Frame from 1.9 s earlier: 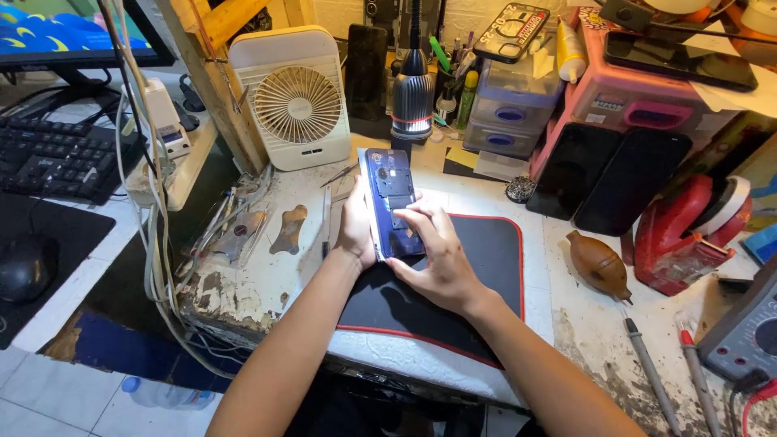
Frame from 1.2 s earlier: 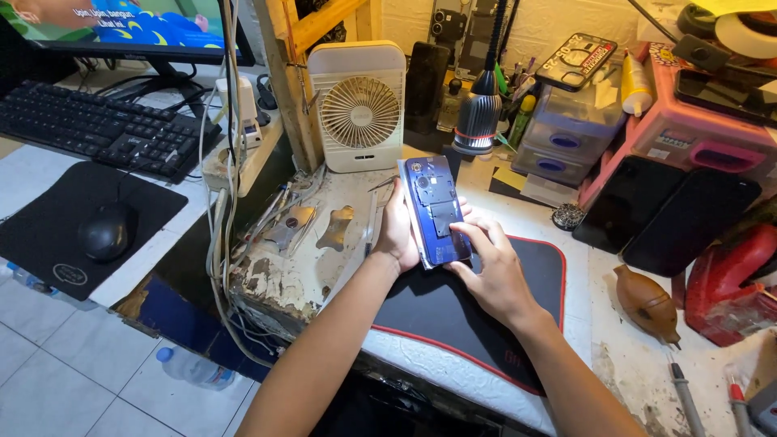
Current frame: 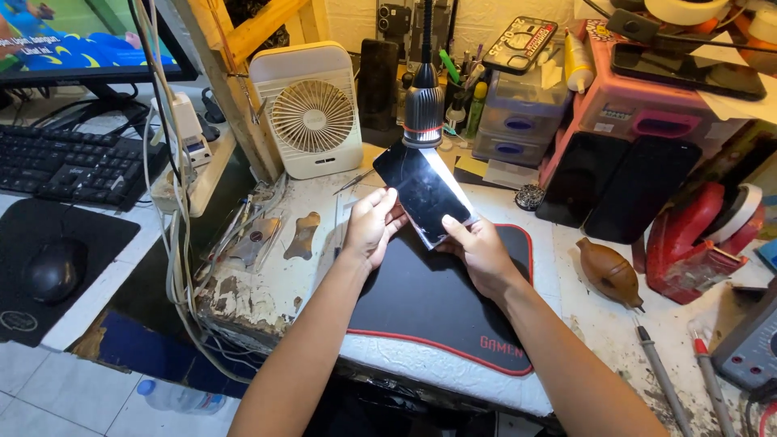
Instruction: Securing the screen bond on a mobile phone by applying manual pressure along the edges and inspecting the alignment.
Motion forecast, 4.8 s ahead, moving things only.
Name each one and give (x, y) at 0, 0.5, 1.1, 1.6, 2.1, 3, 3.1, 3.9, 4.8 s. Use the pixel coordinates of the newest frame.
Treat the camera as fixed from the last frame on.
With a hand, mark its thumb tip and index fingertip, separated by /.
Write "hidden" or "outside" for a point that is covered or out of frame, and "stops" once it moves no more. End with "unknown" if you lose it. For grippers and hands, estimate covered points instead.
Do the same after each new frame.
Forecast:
blue smartphone with black screen: (425, 193) (421, 190) (405, 188) (408, 194) (407, 195) (399, 193) (396, 191) (409, 200) (440, 224)
left hand: (395, 188)/(400, 184) (388, 178)/(398, 176) (397, 186)/(393, 166) (403, 190)/(397, 170) (400, 194)/(394, 177) (395, 198)/(389, 183) (395, 188)/(389, 172) (407, 192)/(403, 172) (440, 214)/(442, 200)
right hand: (442, 214)/(433, 213) (441, 219)/(431, 217) (426, 227)/(444, 207) (456, 213)/(453, 212) (458, 212)/(454, 212) (437, 226)/(433, 221) (438, 223)/(432, 219) (442, 222)/(440, 238) (434, 211)/(426, 228)

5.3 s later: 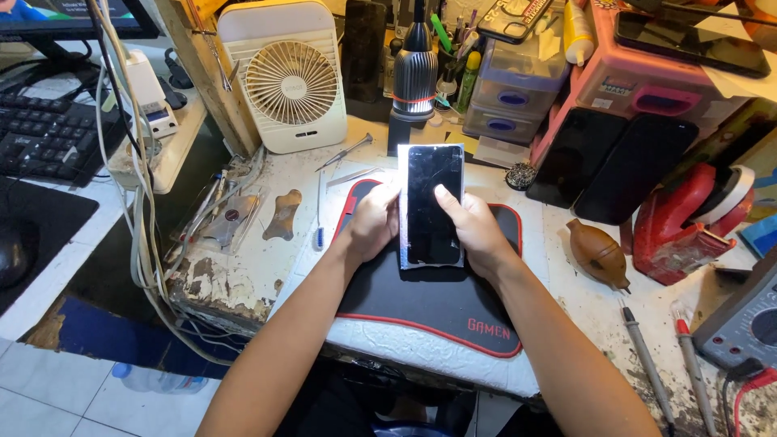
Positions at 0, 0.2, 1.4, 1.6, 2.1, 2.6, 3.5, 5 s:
blue smartphone with black screen: (432, 205) (439, 205) (442, 204) (443, 203) (443, 202) (445, 204) (447, 201) (429, 182)
left hand: (403, 180)/(422, 178) (397, 189)/(416, 194) (425, 190)/(435, 174) (422, 189)/(434, 185) (443, 208)/(442, 196) (442, 210)/(439, 196) (427, 203)/(427, 191) (418, 192)/(417, 177)
right hand: (435, 185)/(421, 203) (442, 180)/(435, 201) (451, 185)/(433, 184) (450, 183)/(436, 179) (445, 183)/(447, 193) (693, 230)/(758, 227) (724, 233)/(706, 240) (710, 270)/(710, 274)

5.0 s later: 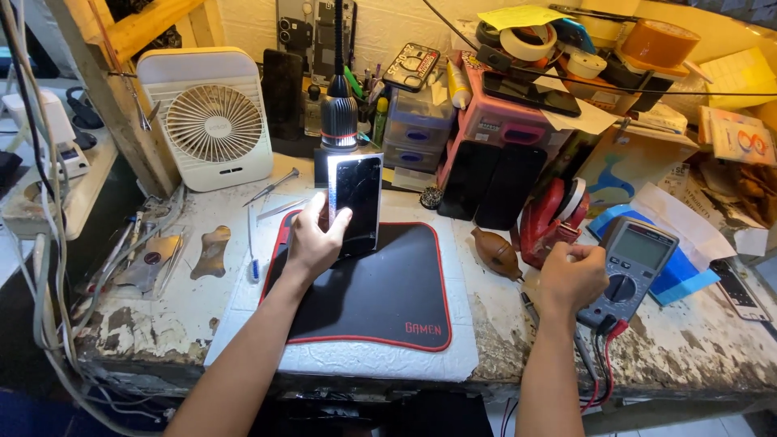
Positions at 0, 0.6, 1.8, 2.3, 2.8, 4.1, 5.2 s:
blue smartphone with black screen: (356, 204) (353, 195) (361, 204) (361, 206) (365, 206) (371, 219) (373, 228)
left hand: (347, 214)/(344, 201) (356, 215)/(350, 203) (361, 219)/(362, 204) (363, 217)/(364, 204) (366, 220)/(367, 206) (368, 217)/(370, 208) (352, 213)/(348, 194)
right hand: (569, 253)/(569, 255) (381, 208)/(380, 212) (388, 212)/(388, 220) (387, 211)/(388, 222) (394, 218)/(400, 200) (358, 229)/(358, 222) (358, 232)/(362, 232)

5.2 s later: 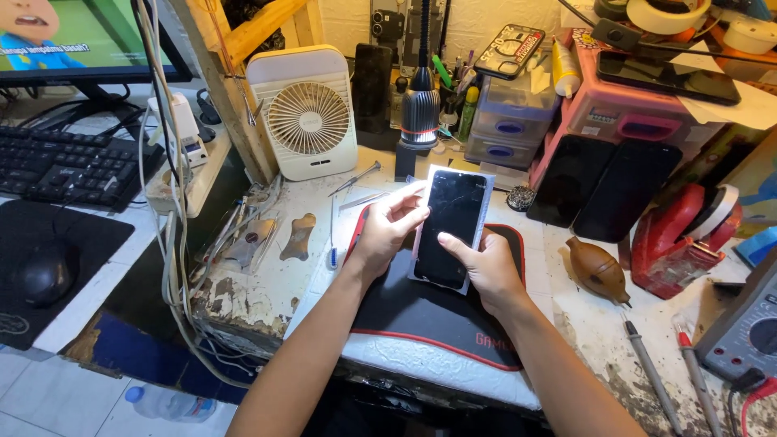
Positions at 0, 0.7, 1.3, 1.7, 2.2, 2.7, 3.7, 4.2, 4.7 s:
left hand: (431, 211)/(428, 191) (439, 218)/(440, 209) (433, 217)/(435, 203) (436, 217)/(436, 211) (436, 217)/(429, 221) (436, 218)/(435, 205) (446, 228)/(447, 193) (426, 208)/(422, 171) (424, 208)/(434, 231)

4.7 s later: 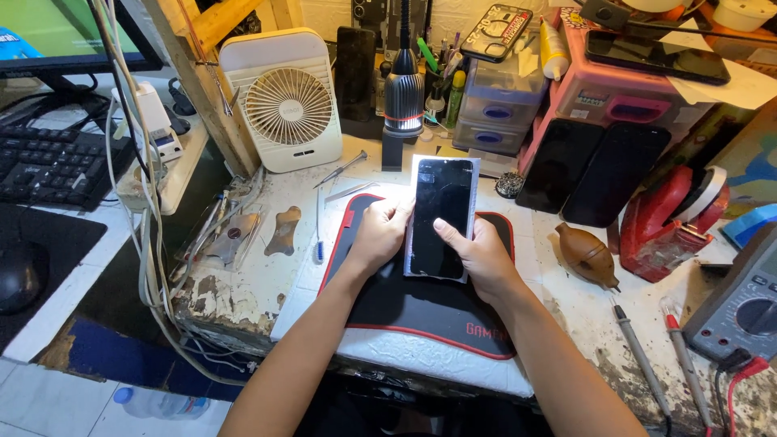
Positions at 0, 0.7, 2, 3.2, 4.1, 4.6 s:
blue smartphone with black screen: (441, 217) (440, 219) (443, 215) (434, 217) (413, 206) (414, 206)
left hand: (412, 198)/(422, 221) (411, 198)/(420, 221) (428, 209)/(427, 223) (419, 193)/(423, 208) (412, 189)/(417, 194) (414, 191)/(417, 194)
right hand: (432, 217)/(429, 221) (437, 218)/(426, 215) (433, 223)/(436, 220) (451, 211)/(437, 203) (680, 229)/(758, 228) (696, 226)/(682, 229)

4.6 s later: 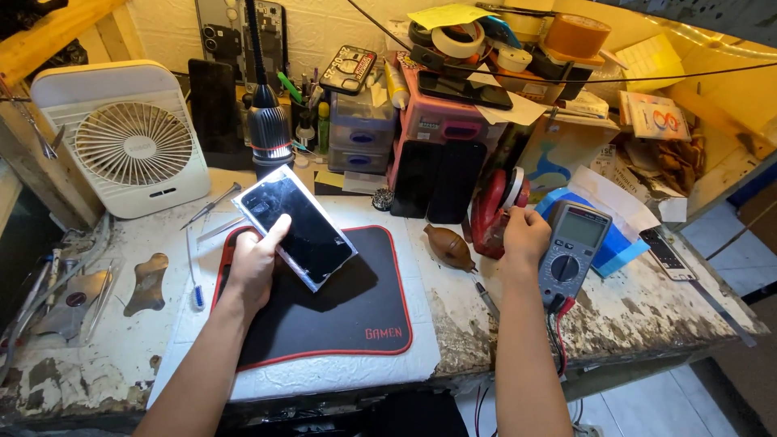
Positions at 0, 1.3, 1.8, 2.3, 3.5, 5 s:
blue smartphone with black screen: (295, 228) (295, 225) (282, 217) (290, 219) stops
right hand: (514, 210)/(506, 214) (518, 241)/(514, 239) (321, 242)/(322, 258) (310, 262)/(308, 265) stops

